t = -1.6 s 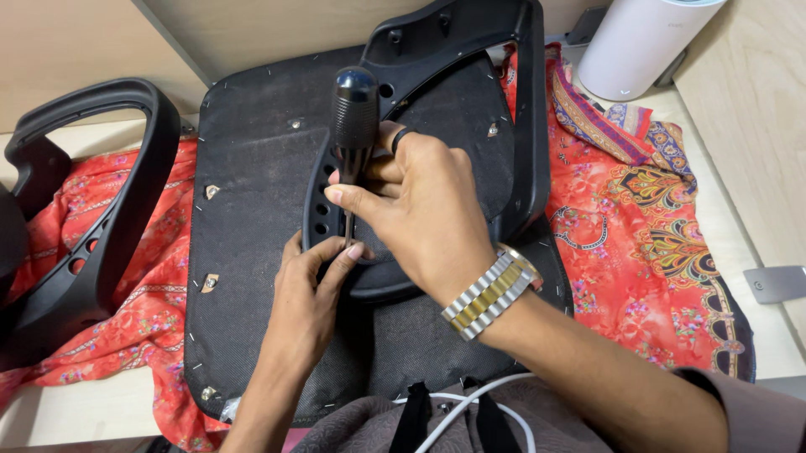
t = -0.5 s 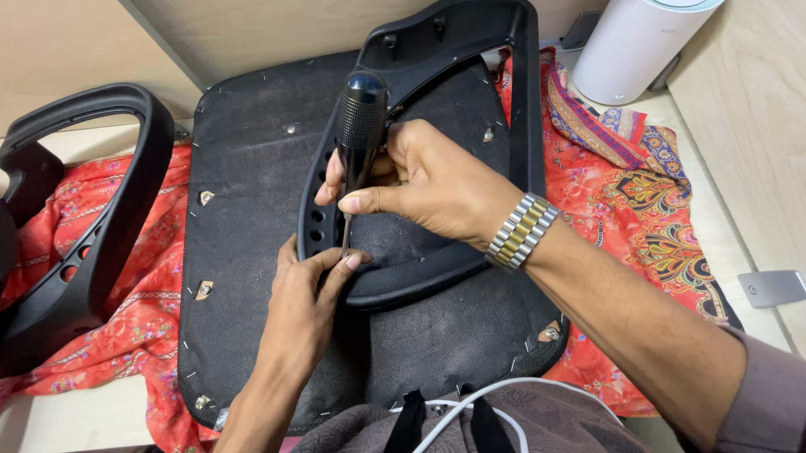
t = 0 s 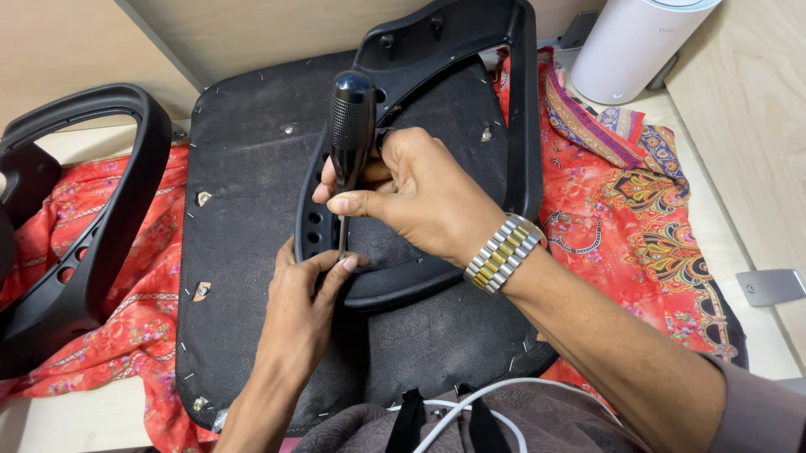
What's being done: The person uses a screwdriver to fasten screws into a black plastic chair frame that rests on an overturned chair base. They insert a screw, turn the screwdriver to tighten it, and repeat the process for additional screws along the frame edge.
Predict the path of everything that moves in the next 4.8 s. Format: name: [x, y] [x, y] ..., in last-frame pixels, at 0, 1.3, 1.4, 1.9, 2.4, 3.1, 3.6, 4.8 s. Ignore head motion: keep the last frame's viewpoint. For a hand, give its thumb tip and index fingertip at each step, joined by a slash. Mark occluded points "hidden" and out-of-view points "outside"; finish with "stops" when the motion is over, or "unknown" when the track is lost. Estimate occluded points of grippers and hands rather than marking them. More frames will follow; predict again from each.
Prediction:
black-handled screwdriver: [349, 157] [358, 153] [360, 155] [359, 163] [344, 163] [334, 163] stops
right hand: [333, 206]/[324, 182] [339, 198]/[335, 177] [339, 200]/[336, 184] [334, 214]/[342, 196] [327, 212]/[319, 201] [317, 210]/[321, 199] [315, 204]/[320, 193] [317, 211]/[312, 191]

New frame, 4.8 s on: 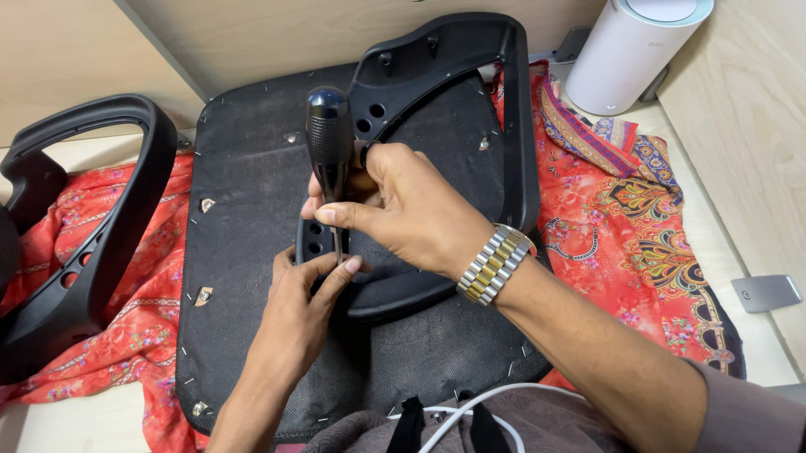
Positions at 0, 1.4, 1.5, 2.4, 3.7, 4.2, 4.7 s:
left hand: [354, 263]/[363, 267] [352, 269]/[353, 272] [352, 269]/[348, 267] [357, 269]/[358, 280] [346, 266]/[354, 278] stops
right hand: [318, 214]/[314, 195] [312, 215]/[318, 202] [307, 208]/[312, 193] [342, 231]/[304, 176] [320, 237]/[310, 216] [322, 233]/[314, 218] [308, 223]/[306, 208]

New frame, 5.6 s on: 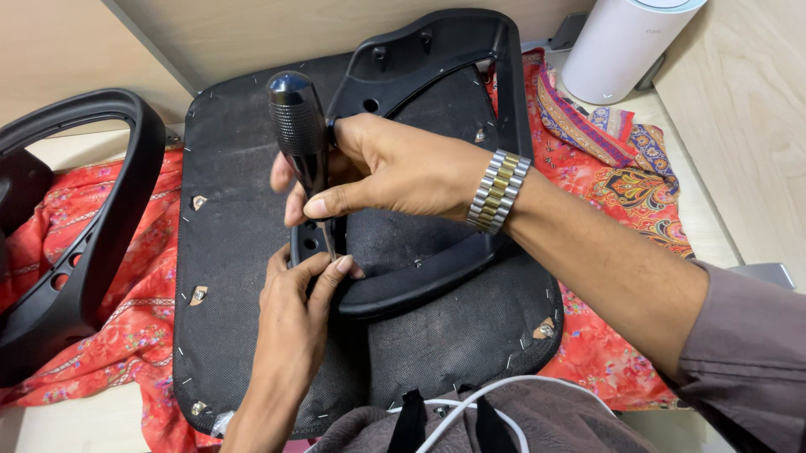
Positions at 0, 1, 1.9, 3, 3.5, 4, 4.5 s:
black-handled screwdriver: [309, 161] [303, 175] [306, 180] [291, 167] [313, 158] [310, 175] [307, 180]
right hand: [313, 218]/[283, 189] [301, 235]/[295, 212] [300, 225]/[300, 212] [292, 220]/[294, 203] [308, 220]/[294, 194] [308, 229]/[296, 207] [300, 230]/[292, 211]

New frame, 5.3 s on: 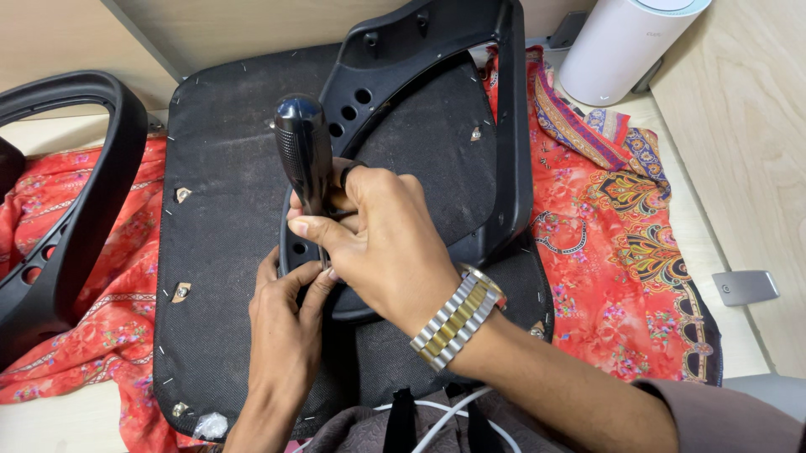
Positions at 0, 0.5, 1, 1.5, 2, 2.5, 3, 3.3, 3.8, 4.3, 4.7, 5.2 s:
black-handled screwdriver: [310, 179] [352, 135] [588, 181] [603, 288] [622, 243] [594, 240] stops
black plastic chair armrest frame: [407, 151] [412, 155] [392, 164] [390, 168] [398, 172] [394, 183] [392, 183] [394, 184] [393, 180] [393, 179] [389, 179] [381, 177]
left hand: [334, 274]/[331, 269] [334, 261]/[333, 248] [291, 271]/[276, 234] [260, 258]/[264, 245] [322, 276]/[308, 265] [330, 276]/[312, 273] [351, 278]/[355, 283] [352, 275]/[354, 279] [350, 273]/[357, 281] [347, 271]/[354, 280] [348, 273]/[346, 279] [341, 266]/[349, 268]
right hand: [292, 218]/[298, 205] [329, 180]/[343, 174] [554, 167]/[548, 172] [600, 265]/[591, 276] [606, 249]/[622, 242] [583, 251]/[604, 235] [565, 256]/[564, 247] [582, 272]/[577, 262] [596, 193]/[590, 188] [557, 163]/[553, 155] [567, 157]/[553, 154] [562, 157]/[558, 146]

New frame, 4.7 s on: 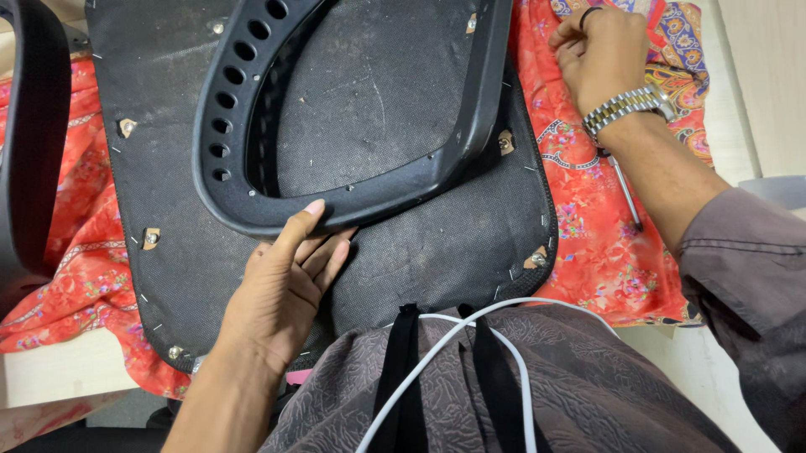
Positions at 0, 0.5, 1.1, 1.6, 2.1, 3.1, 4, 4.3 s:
black plastic chair armrest frame: [353, 88] [342, 86] [335, 65] [333, 54] [333, 59] [334, 57] [328, 54] [319, 62]
small silver screw: hidden hidden hidden [342, 205] [372, 179] [358, 161] [357, 181] [351, 181]
left hand: [315, 209]/[316, 215] [305, 202]/[317, 202] [297, 218]/[330, 232] [325, 199]/[348, 207] [360, 181]/[385, 176] [352, 177]/[377, 169] [346, 187]/[368, 188] [341, 193]/[366, 182]
right hand: [576, 46]/[559, 43] [570, 45]/[567, 30] [461, 99]/[465, 73] [356, 210]/[361, 199] [380, 177]/[384, 155] [369, 154]/[374, 137] [371, 174]/[361, 168] [364, 170]/[358, 167]

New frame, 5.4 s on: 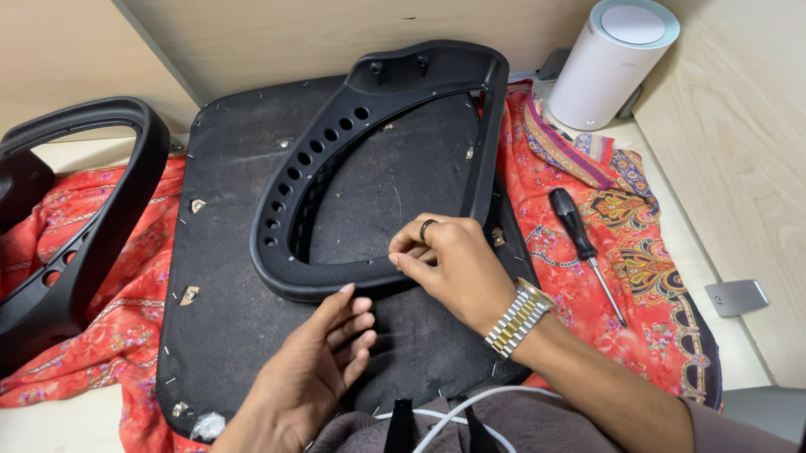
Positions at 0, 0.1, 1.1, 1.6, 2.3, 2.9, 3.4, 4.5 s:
small silver screw: hidden hidden [373, 268] [370, 262] [369, 265] [357, 269] [347, 273] [350, 268]
left hand: [347, 282]/[371, 302] [343, 279]/[368, 301] [349, 287]/[348, 289] [348, 286]/[350, 287] [347, 288]/[349, 290] [343, 287]/[354, 289] [337, 278]/[350, 288] [338, 275]/[348, 286]
right hand: [392, 256]/[394, 251] [392, 257]/[396, 251] [377, 267]/[378, 260] [376, 256]/[372, 250] [361, 252]/[363, 248] [362, 249]/[370, 252] [353, 265]/[354, 264] [358, 265]/[351, 256]

